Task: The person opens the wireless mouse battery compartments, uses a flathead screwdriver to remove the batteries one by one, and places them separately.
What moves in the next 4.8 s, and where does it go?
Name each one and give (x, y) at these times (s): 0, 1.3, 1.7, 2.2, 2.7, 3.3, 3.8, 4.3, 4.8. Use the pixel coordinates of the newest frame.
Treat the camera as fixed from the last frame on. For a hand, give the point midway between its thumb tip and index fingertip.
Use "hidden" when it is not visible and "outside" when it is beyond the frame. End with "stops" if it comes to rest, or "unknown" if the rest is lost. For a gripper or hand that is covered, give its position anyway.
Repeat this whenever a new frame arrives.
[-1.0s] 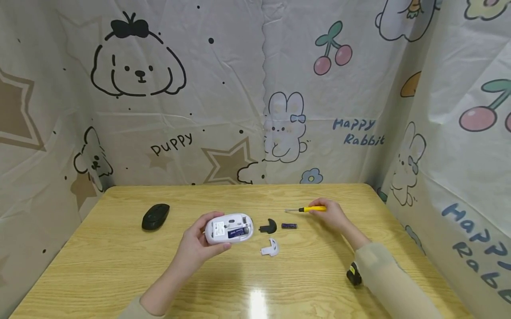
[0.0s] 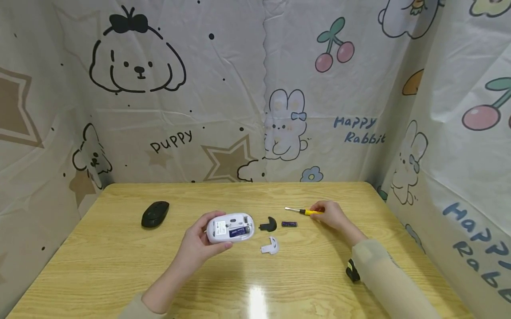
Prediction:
white wireless mouse: (231, 228) (232, 227) (235, 227) (238, 227) (243, 228) (245, 231) (244, 231) (239, 231) (238, 235)
purple AA battery: (239, 231) (241, 231) (243, 231) (247, 231) (251, 232) (256, 235) (256, 235) (272, 227) (288, 228)
left hand: (229, 227) (231, 225) (233, 226) (237, 226) (242, 227) (246, 229) (244, 229) (238, 230) (236, 234)
right hand: (309, 211) (302, 199) (294, 202) (281, 211) (266, 227) (262, 233) (263, 232) (280, 226) (293, 227)

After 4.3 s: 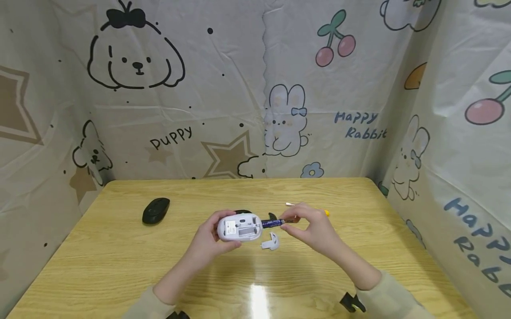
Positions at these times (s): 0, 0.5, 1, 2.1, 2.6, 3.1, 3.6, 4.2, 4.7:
white wireless mouse: (240, 228) (239, 231) (237, 235) (236, 241) (238, 242) stops
purple AA battery: (272, 223) (288, 224) (292, 226) (294, 236) stops
left hand: (238, 226) (236, 231) (235, 234) (237, 239) (238, 240) (236, 242) (229, 239) (202, 210) (178, 196)
right hand: (280, 222) (293, 223) (297, 225) (298, 233) (297, 235) (297, 235) (298, 229) (294, 222) (270, 211)

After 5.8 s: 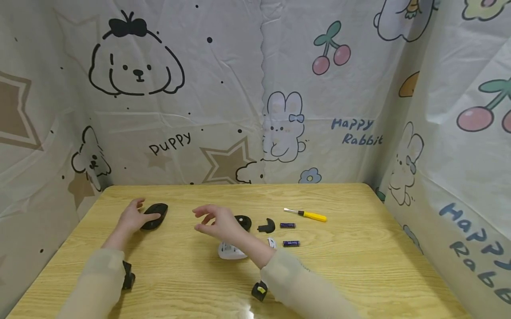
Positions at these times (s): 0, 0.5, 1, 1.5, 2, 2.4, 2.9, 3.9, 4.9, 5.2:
black wireless mouse: (155, 215) (155, 216) (160, 221) (167, 229) (175, 235) (179, 233) (187, 224) (207, 207) (237, 203) (245, 207)
left hand: (155, 205) (158, 207) (163, 212) (169, 221) (172, 229) (174, 228) (180, 220) (196, 203) (227, 202) (233, 206)
right hand: (196, 217) (182, 216) (179, 220) (183, 230) (185, 232) (189, 230) (196, 223) (217, 207) (248, 208) (254, 215)

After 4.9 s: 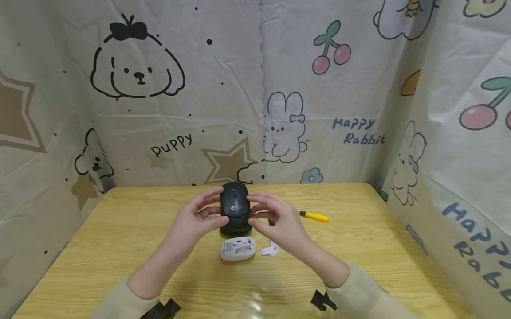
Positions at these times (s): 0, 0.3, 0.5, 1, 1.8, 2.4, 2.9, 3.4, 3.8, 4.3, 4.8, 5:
black wireless mouse: (235, 204) (242, 209) (245, 213) (250, 219) (253, 217) (252, 220) (250, 226) (251, 231) (251, 231) (250, 231) (247, 232) (244, 233)
left hand: (227, 203) (233, 207) (236, 210) (241, 218) (243, 221) (242, 222) (241, 222) (243, 226) (243, 229) (243, 229) (240, 228) (237, 228)
right hand: (248, 208) (254, 216) (258, 217) (261, 217) (262, 218) (262, 215) (260, 221) (258, 226) (258, 226) (260, 225) (266, 223) (269, 225)

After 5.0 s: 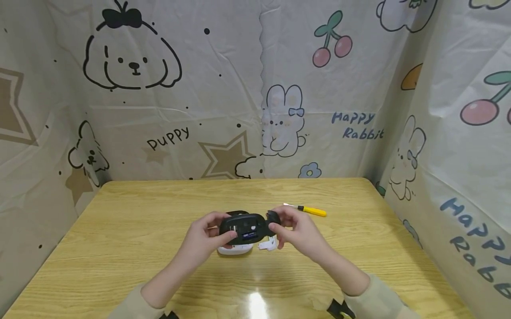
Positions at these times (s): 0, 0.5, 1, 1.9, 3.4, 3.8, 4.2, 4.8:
black wireless mouse: (243, 229) (232, 231) (230, 234) (230, 233) (241, 235) (246, 236) (247, 236) (238, 234)
black battery cover: (272, 223) (275, 235) (272, 257) (274, 266) stops
left hand: (236, 224) (224, 225) (224, 225) (224, 227) (234, 227) (241, 233) (242, 235) (233, 232)
right hand: (267, 220) (272, 229) (269, 249) (271, 261) (263, 233) (259, 234) (259, 234) (275, 214)

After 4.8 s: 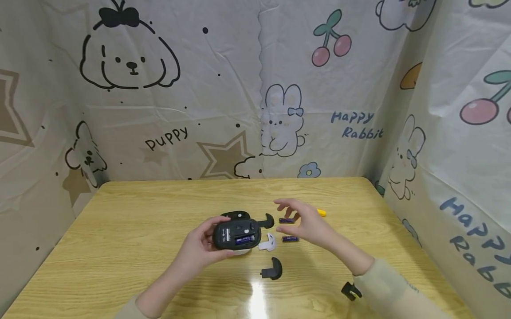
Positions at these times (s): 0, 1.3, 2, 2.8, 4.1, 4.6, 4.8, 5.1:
yellow flathead screwdriver: (319, 212) (306, 208) (305, 209) (307, 202) (306, 191) (300, 203) (295, 210) (288, 220)
black wireless mouse: (237, 235) (236, 235) (235, 235) (234, 234) (231, 228) (230, 224) stops
left hand: (233, 233) (231, 233) (230, 233) (230, 233) (228, 227) (226, 222) stops
right hand: (274, 214) (306, 206) (305, 208) (308, 202) (308, 192) (303, 204) (299, 210) (293, 219)

